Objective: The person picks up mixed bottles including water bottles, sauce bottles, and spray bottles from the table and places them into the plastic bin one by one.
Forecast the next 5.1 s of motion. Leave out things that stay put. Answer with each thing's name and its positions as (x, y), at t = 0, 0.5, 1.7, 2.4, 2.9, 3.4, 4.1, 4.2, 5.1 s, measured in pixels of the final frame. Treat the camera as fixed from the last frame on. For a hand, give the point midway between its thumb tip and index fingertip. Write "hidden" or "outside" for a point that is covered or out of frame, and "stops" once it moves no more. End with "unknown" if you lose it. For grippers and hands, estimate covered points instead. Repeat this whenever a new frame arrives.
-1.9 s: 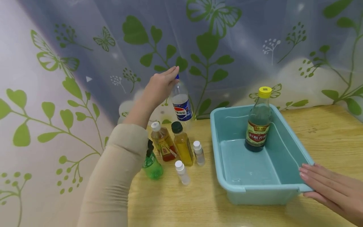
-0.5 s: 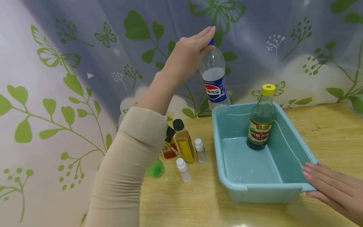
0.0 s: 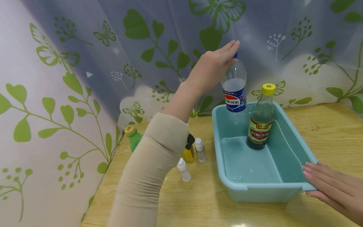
clear Pepsi bottle with blue cap: (234, 92) (239, 107) (241, 122) stops
yellow liquid bottle with black cap: (188, 153) (188, 153) (188, 153) (188, 153) (188, 153) (188, 153) (188, 153) (188, 153) (185, 143)
left hand: (236, 56) (241, 77) (241, 101) (238, 99) (222, 98) (206, 107) (183, 119) (182, 121) (183, 125)

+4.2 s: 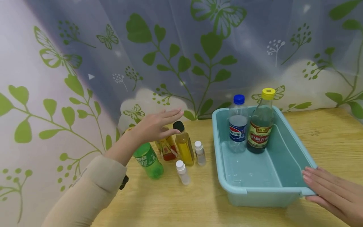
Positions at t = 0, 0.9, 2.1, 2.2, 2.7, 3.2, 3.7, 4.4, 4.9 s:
yellow liquid bottle with black cap: (184, 146) (185, 146) (182, 138) (182, 134) (184, 123) (188, 111) (201, 102) (234, 99) (262, 112)
left hand: (183, 123) (184, 128) (182, 116) (181, 113) (184, 101) (189, 86) (203, 74) (241, 66) (274, 74)

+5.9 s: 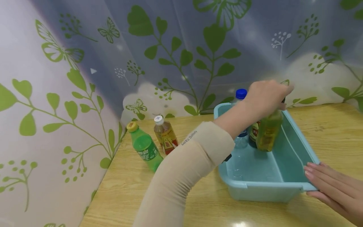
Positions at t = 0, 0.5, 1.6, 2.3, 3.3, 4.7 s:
yellow liquid bottle with black cap: (270, 127) (274, 136) stops
left hand: (283, 104) (282, 119) (289, 121) (269, 105) (228, 102) (165, 111)

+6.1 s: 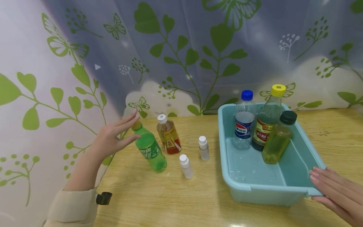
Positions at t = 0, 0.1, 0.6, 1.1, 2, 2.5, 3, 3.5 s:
green Sprite bottle with yellow cap: (149, 148) (149, 148) (149, 148) (150, 147) (145, 145) (141, 139) (144, 126) (157, 118)
left hand: (142, 127) (142, 128) (144, 128) (144, 125) (138, 120) (136, 115) (134, 100) (147, 87)

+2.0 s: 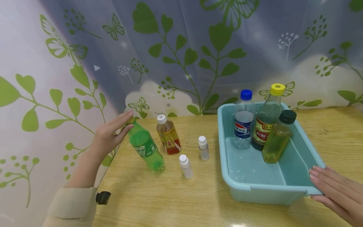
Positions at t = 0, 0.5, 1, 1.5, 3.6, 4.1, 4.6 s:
green Sprite bottle with yellow cap: (144, 146) (140, 140) (143, 127) (156, 119) (251, 112) (254, 130) (257, 135)
left hand: (137, 120) (135, 115) (133, 100) (146, 87) (256, 77) (268, 99) (268, 112)

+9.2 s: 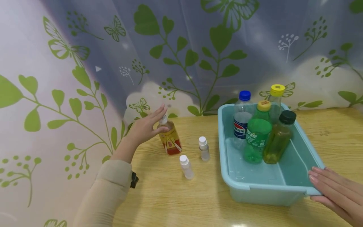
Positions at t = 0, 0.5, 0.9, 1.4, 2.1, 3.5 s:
iced tea bottle with white cap: (170, 137) (170, 137) (167, 137) (167, 134) (169, 127) (223, 104)
left hand: (169, 119) (168, 120) (167, 121) (166, 115) (174, 106) (226, 79)

